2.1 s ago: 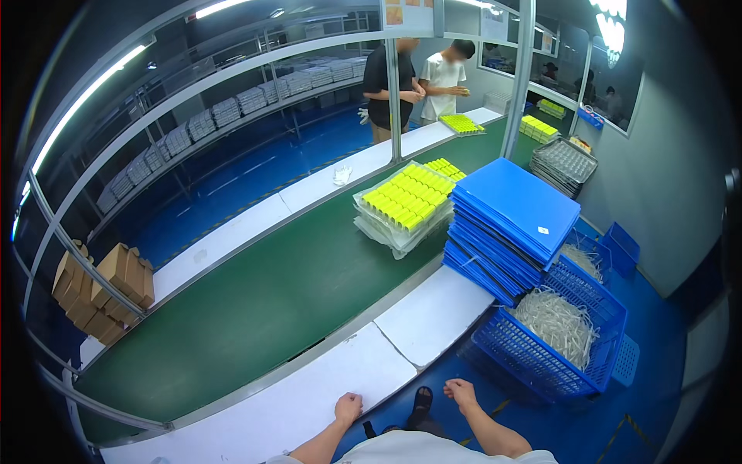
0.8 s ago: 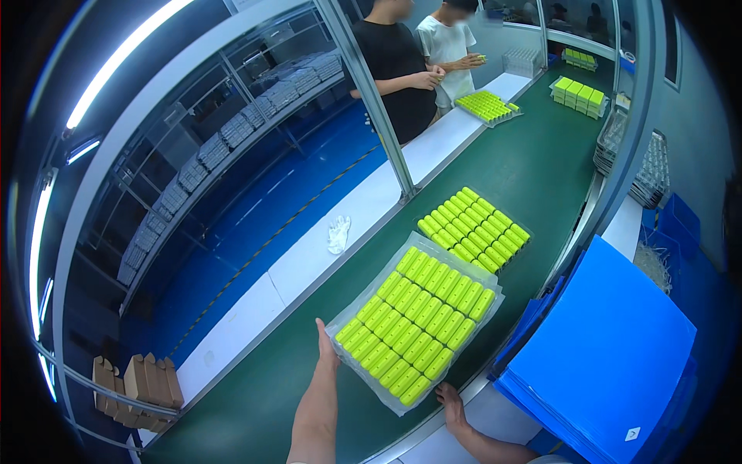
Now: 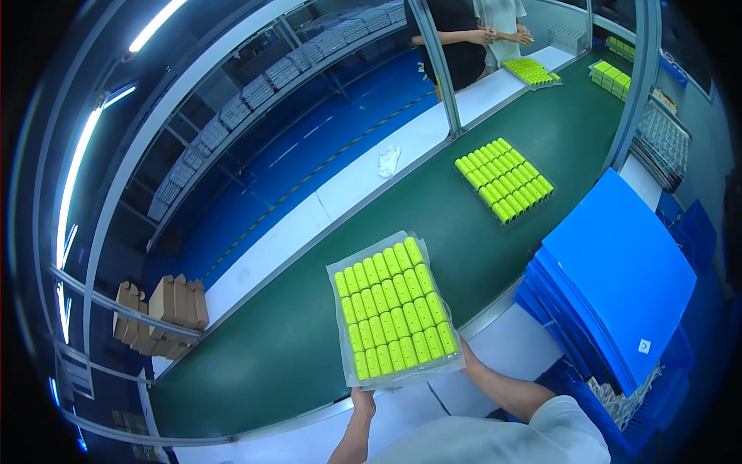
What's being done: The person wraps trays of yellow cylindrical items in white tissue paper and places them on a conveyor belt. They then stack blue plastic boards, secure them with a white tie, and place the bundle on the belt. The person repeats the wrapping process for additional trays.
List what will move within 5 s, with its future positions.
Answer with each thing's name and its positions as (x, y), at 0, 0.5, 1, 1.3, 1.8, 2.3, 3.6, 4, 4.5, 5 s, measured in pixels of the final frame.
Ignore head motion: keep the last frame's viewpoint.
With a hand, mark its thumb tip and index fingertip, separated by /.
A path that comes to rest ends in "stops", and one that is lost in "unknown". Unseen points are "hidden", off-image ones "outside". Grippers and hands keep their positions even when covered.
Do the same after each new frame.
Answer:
stack of trays of yellow cylinders: (392, 311) (364, 421) (346, 456) (346, 447) (347, 440) (343, 429) (348, 450) stops
left hand: (357, 375)/(363, 367) (316, 432)/(324, 422) outside outside/(338, 463) outside/(331, 462) outside/(344, 458) outside outside outside outside
right hand: (450, 332)/(437, 332) (404, 443)/(404, 440) (424, 421)/(425, 398) (408, 413)/(402, 397) (402, 418)/(393, 404) (409, 408)/(405, 402) (445, 410)/(438, 406) (462, 438)/(475, 430) outside outside

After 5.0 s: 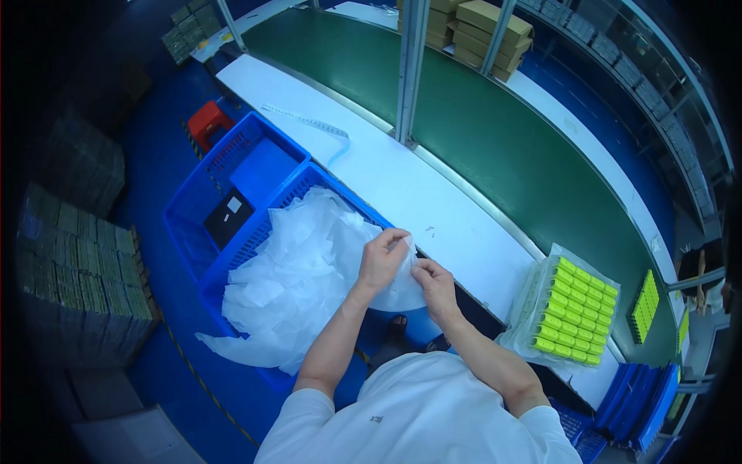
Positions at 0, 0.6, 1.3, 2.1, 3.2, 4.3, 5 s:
clear tray of yellow cylinders: (646, 305) (646, 305) (646, 305) (646, 305) (646, 305) (614, 282) (594, 298)
white tissue sheet: (392, 276) (545, 299) (584, 324) (571, 324) (575, 322) (562, 356) (562, 356)
left hand: (406, 243)/(408, 237) (583, 285)/(587, 279) (552, 293)/(538, 261) (558, 289)/(543, 256) (571, 261)/(578, 239) (622, 326)/(623, 306) (573, 297)/(569, 296)
right hand: (413, 269)/(409, 266) (565, 330)/(564, 326) (611, 341)/(623, 329) (618, 298)/(612, 298) (610, 309)/(606, 314) (609, 326)/(609, 328) (618, 333)/(616, 332)

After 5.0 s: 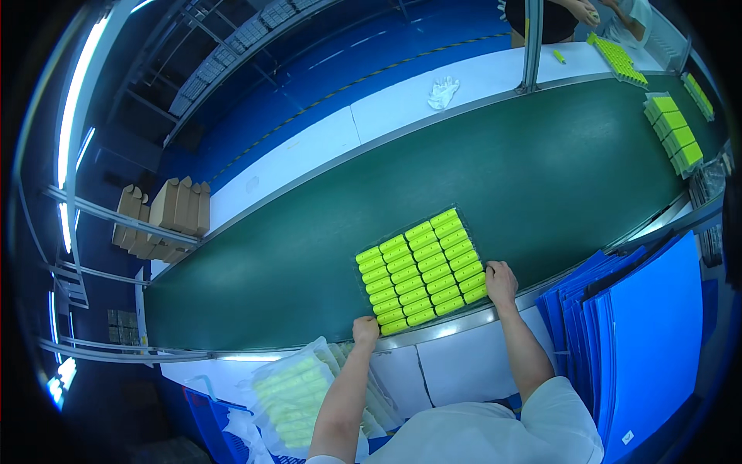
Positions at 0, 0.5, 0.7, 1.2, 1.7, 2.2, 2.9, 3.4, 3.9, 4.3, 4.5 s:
stack of trays of yellow cylinders: (304, 400) (304, 400) (304, 400) (304, 400) (304, 400) (304, 400) (304, 400) (304, 400) (304, 400) (324, 409) (325, 404)
clear tray of yellow cylinders: (420, 270) (423, 286) (369, 314) (290, 398) (306, 388) (301, 392) (298, 391) (289, 386) (288, 389) (281, 380) (285, 377)
left hand: (372, 321)/(375, 319) (349, 315)/(354, 316) (289, 351)/(296, 346) (252, 425)/(257, 421) (261, 417)/(266, 406) (271, 422)/(277, 413) (269, 423)/(279, 411) (267, 414)/(281, 404) (262, 409)/(276, 402) (260, 405)/(276, 398) (257, 402)/(274, 393)
right hand: (489, 268)/(489, 265) (519, 289)/(518, 282) (490, 333)/(489, 322) (351, 421)/(351, 412) (389, 435)/(392, 430) (353, 427)/(364, 423) (350, 401)/(350, 391) (331, 384)/(332, 374) (346, 389)/(343, 386) (343, 371)/(344, 368) (354, 372)/(349, 365)

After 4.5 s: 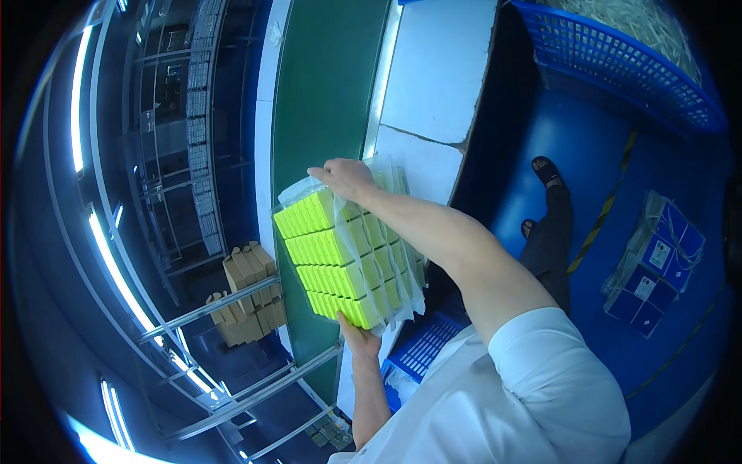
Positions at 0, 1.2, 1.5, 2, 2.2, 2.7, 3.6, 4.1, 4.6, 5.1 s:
stack of trays of yellow cylinders: (385, 258) (394, 225) (381, 238) (400, 228) (406, 213) (396, 202) stops
clear tray of yellow cylinders: (325, 258) (352, 236) (336, 241) (340, 241) (342, 242) (336, 258) stops
left hand: (338, 315)/(353, 298) (370, 317)/(385, 288) (348, 296)/(365, 265) (360, 295)/(378, 267) (369, 283)/(393, 255) (405, 331)/(409, 325) (379, 413)/(381, 411) (387, 426)/(389, 424) (378, 430)/(375, 433) (399, 415)/(401, 409)
right hand: (315, 169)/(328, 179) (398, 186)/(409, 180) (404, 213)/(402, 184) (414, 167)/(410, 174) (421, 175)/(417, 187) (470, 205)/(480, 200) (390, 397)/(386, 383) (393, 413)/(396, 404) (379, 407)/(384, 401) (384, 408)/(385, 401)

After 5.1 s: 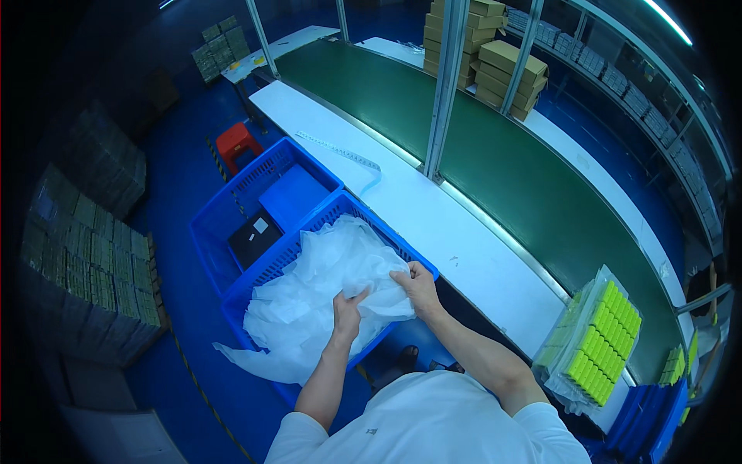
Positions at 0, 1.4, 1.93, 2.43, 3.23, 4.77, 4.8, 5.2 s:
white tissue sheet: (380, 292) (433, 313) (511, 381) (539, 457) outside (597, 358) (596, 355) (586, 332)
left hand: (365, 287)/(363, 279) (412, 257)/(423, 252) (545, 367)/(550, 353) (561, 448)/(569, 437) (565, 449)/(568, 444) (603, 299)/(599, 302) (605, 299)/(600, 300) (594, 281)/(594, 260)
right hand: (392, 273)/(397, 274) (475, 342)/(504, 294) (544, 433)/(549, 424) outside outside (628, 371)/(622, 373) (630, 367)/(623, 371) (624, 341)/(621, 345)

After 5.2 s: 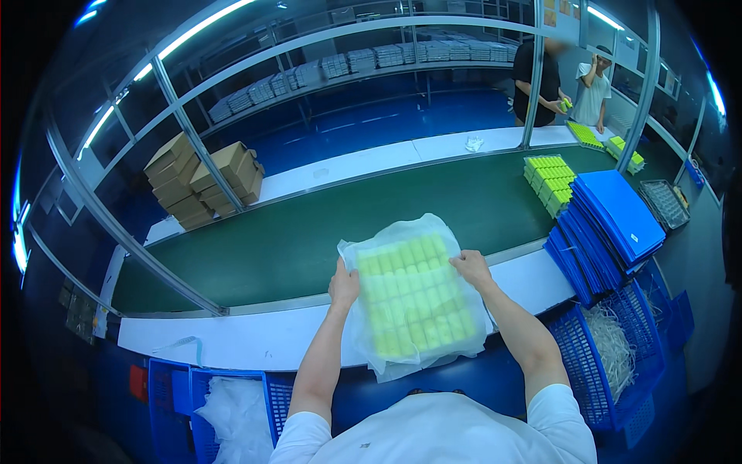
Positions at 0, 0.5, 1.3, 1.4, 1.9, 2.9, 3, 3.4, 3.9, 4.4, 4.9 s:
white tissue sheet: (412, 296) (414, 298) (384, 299) (384, 299) (384, 299) (384, 299) (384, 299) (384, 299) (384, 299) (384, 299) hidden
clear tray of yellow cylinders: (553, 176) (553, 176) (553, 176) (553, 176) (545, 173) (540, 173) (538, 166) (495, 146) (447, 225) (419, 280) (410, 272)
left hand: (354, 270)/(340, 257) (404, 293)/(391, 269) (396, 313)/(380, 287) (400, 298)/(381, 272) (487, 199)/(473, 181) (513, 187)/(511, 194) (511, 181)/(511, 188) (489, 190)/(475, 192) (479, 262)/(469, 263) (479, 262)/(472, 260) (359, 359)/(352, 345)
right hand: (452, 261)/(458, 265) (452, 263)/(459, 265) (504, 230)/(506, 233) (515, 215)/(516, 217) (531, 156)/(532, 158) (568, 180)/(571, 183) (564, 171)/(566, 173) (505, 135)/(508, 137) (374, 217)/(370, 219) (348, 285)/(342, 284) (477, 288)/(471, 257)

